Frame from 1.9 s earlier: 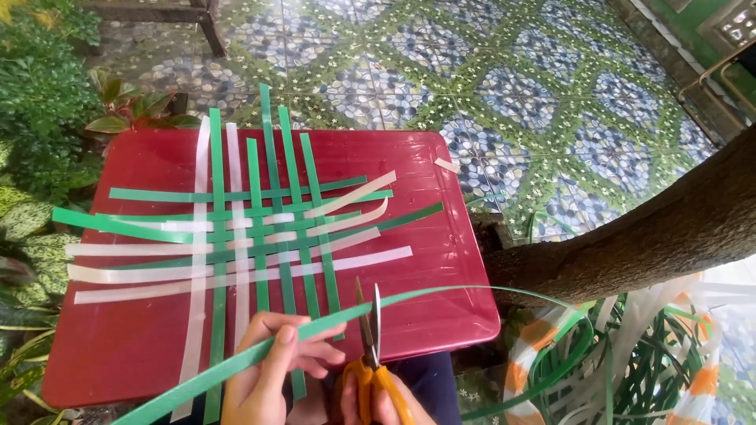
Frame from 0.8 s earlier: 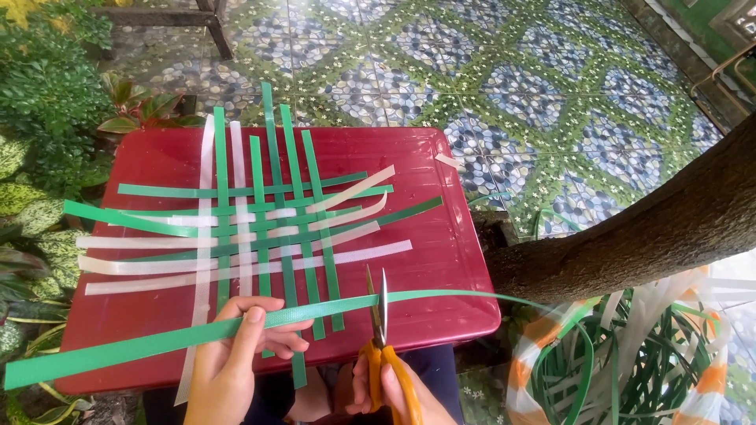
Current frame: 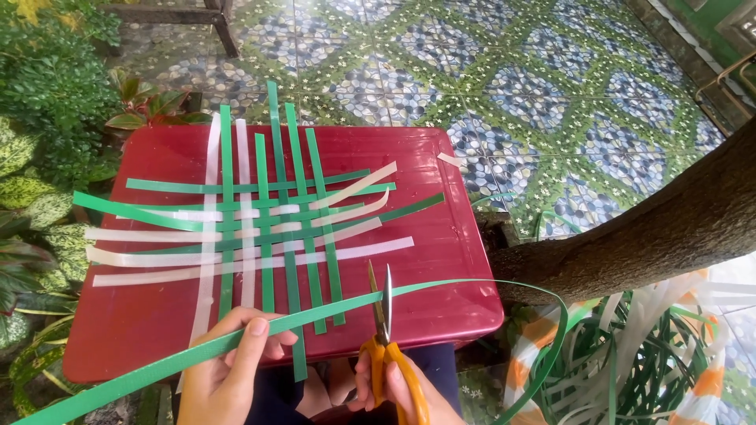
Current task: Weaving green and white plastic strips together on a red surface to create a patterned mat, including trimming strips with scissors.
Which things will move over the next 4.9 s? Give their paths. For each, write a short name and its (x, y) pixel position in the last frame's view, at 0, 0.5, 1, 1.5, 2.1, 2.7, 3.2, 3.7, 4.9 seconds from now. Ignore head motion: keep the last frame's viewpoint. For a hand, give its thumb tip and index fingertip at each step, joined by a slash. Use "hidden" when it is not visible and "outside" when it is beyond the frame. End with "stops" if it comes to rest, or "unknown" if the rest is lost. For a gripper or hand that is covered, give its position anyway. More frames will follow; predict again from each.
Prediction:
orange-handled scissors: (385, 342) (392, 334) (390, 337) (383, 339) (384, 353) (376, 354) (395, 344) (378, 351) (382, 357)
green plastic strip: (242, 338) (264, 324) (266, 328) (268, 329) (271, 335) (245, 325) (229, 320) (238, 325) (238, 312)
left hand: (261, 317)/(286, 328) (281, 310)/(301, 313) (286, 314)/(305, 316) (273, 324)/(295, 325) (273, 326)/(291, 319) (264, 315)/(285, 311) (201, 311)/(227, 311) (212, 319)/(232, 307) (233, 305)/(265, 291)
right hand: (388, 361)/(356, 371) (397, 346)/(362, 364) (400, 346)/(361, 368) (390, 354)/(361, 357) (398, 364)/(368, 360) (380, 378)/(346, 381) (395, 362)/(364, 379) (388, 372)/(345, 381) (392, 376)/(350, 388)

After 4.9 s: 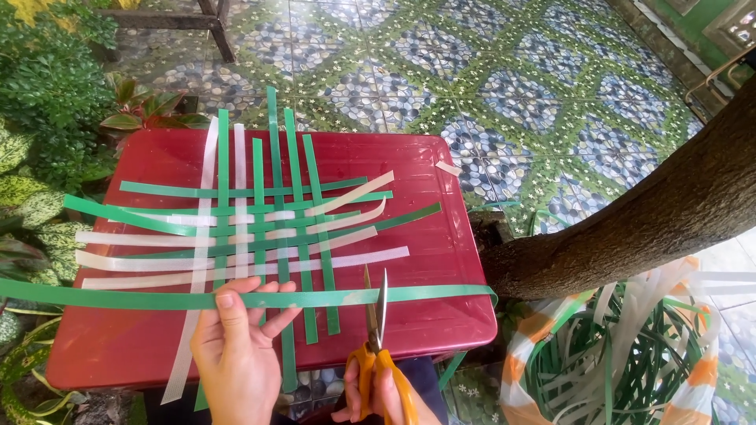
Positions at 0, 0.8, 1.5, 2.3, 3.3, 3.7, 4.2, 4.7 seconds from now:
orange-handled scissors: (376, 347) (386, 340) (383, 341) (420, 341) (451, 324) (459, 319) (458, 322) (463, 316)
green plastic strip: (230, 301) (225, 298) (232, 313) (240, 322) (268, 284) (271, 301) (278, 279) (289, 283)
left hand: (226, 293)/(258, 281) (208, 291)/(239, 280) (345, 294)/(355, 289) (390, 290)/(399, 287) (425, 275)/(433, 273) (429, 277)/(437, 276) (434, 273)/(442, 274) (437, 273)/(445, 275)
right hand: (385, 364)/(344, 379) (375, 348)/(372, 397) (374, 359)/(361, 398) (398, 368)/(397, 372) (428, 324)/(431, 364) (442, 320)/(433, 365) (436, 319)/(435, 359) (454, 316)/(438, 357)

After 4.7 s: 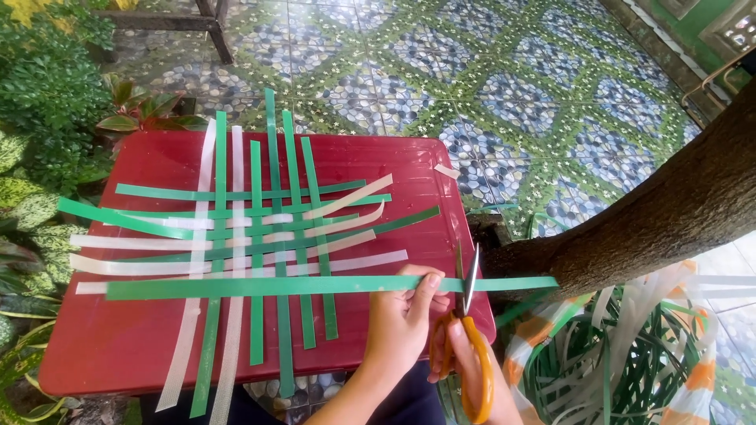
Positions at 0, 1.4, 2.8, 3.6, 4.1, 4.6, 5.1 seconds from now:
orange-handled scissors: (462, 320) (448, 248) (439, 243) stops
green plastic strip: (287, 286) (395, 229) (400, 257) (413, 255) (415, 256) (418, 255) (460, 241)
woven mat of green and white strips: (252, 233) (252, 233) (252, 233) (209, 215) (203, 238) (201, 248) (232, 268)
left hand: (437, 276)/(444, 278) (302, 324)/(313, 333) (221, 315)/(238, 269) (252, 265)/(221, 229) (246, 330)/(234, 289) (252, 287)/(247, 223) (299, 304)/(282, 245)
right hand: (453, 320)/(437, 361) (449, 265)/(462, 256) (398, 287)/(380, 286) (408, 290)/(389, 285) (409, 290)/(390, 283) (411, 292)/(395, 283) (422, 290)/(416, 286)

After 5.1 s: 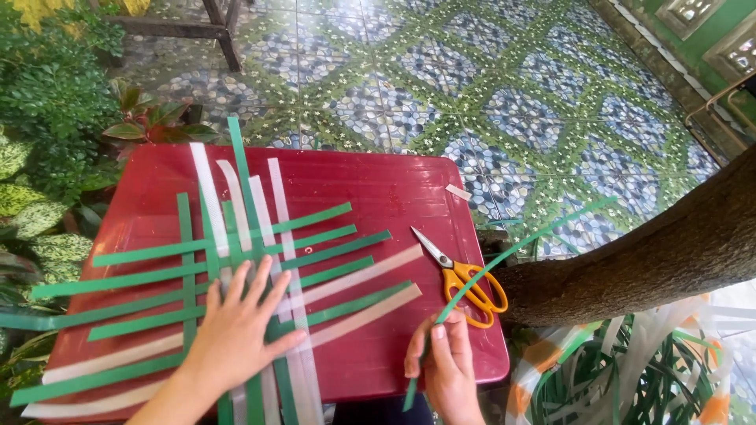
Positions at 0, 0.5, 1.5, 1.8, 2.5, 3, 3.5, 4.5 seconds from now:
green plastic strip: (478, 275) (411, 198) (311, 220) (308, 232) (309, 233) (336, 199) (349, 228) (348, 230)
left hand: (307, 332)/(291, 270) (295, 298)/(265, 238) (299, 301)/(276, 245) (298, 301)/(288, 248) (297, 300)/(289, 250) (299, 295)/(289, 249) (302, 268)/(300, 248) (313, 261)/(306, 250)
right hand: (437, 325)/(432, 320) (386, 216)/(388, 217) (298, 222)/(298, 236) (298, 239)/(304, 265) (296, 237)/(297, 266) (373, 205)/(382, 222) (380, 232)/(383, 231) (382, 228)/(385, 228)

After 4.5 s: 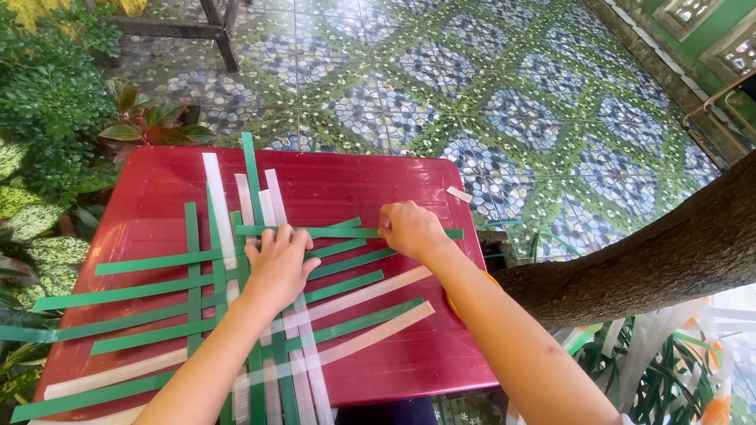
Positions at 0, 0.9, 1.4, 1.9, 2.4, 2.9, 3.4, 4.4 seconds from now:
green plastic strip: (350, 233) (346, 237) (348, 248) (340, 244) (345, 249) (336, 246) stops
left hand: (314, 264)/(307, 253) (323, 260)/(306, 251) (337, 278)/(306, 253) (326, 308)/(306, 273) (344, 303)/(312, 271) stops
right hand: (383, 230)/(386, 229) (378, 236)/(381, 232) (384, 253)/(382, 247) (381, 266)/(388, 256) (382, 270)/(384, 266) (379, 253)/(378, 249) (382, 250)/(380, 247) (374, 261)/(376, 261)

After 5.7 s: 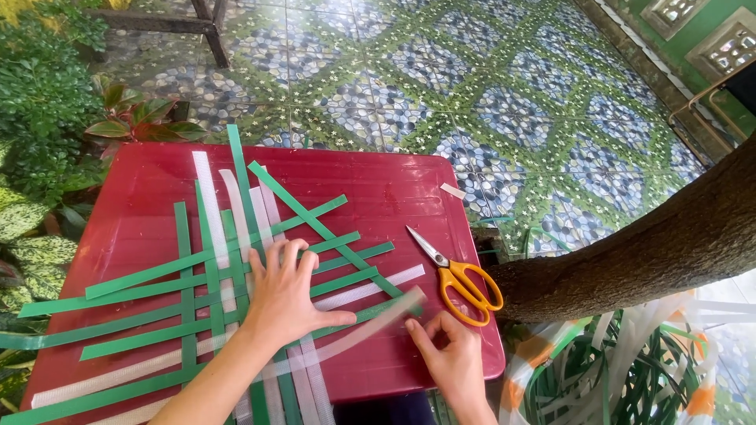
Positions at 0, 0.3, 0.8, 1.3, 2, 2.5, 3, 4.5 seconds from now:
green plastic strip: (333, 240) (334, 241) (338, 243) (333, 245) (333, 246) (320, 269) (315, 279) (314, 282)
woven mat of green and white strips: (241, 306) (240, 305) (240, 305) (241, 306) (240, 306) (240, 306) (244, 304) (257, 300)
left hand: (355, 319)/(313, 264) (356, 320)/(315, 262) (355, 320)/(315, 261) (355, 319)/(314, 262) (355, 319)/(315, 262) (355, 322)/(310, 268) (298, 267)/(286, 242) (305, 322)/(286, 245)
right hand: (410, 323)/(429, 342) (420, 314)/(421, 311) (438, 297)/(429, 289) (414, 322)/(411, 318) (400, 327)/(398, 331) (363, 368)/(356, 348) (404, 336)/(391, 330) (320, 248)/(319, 276)

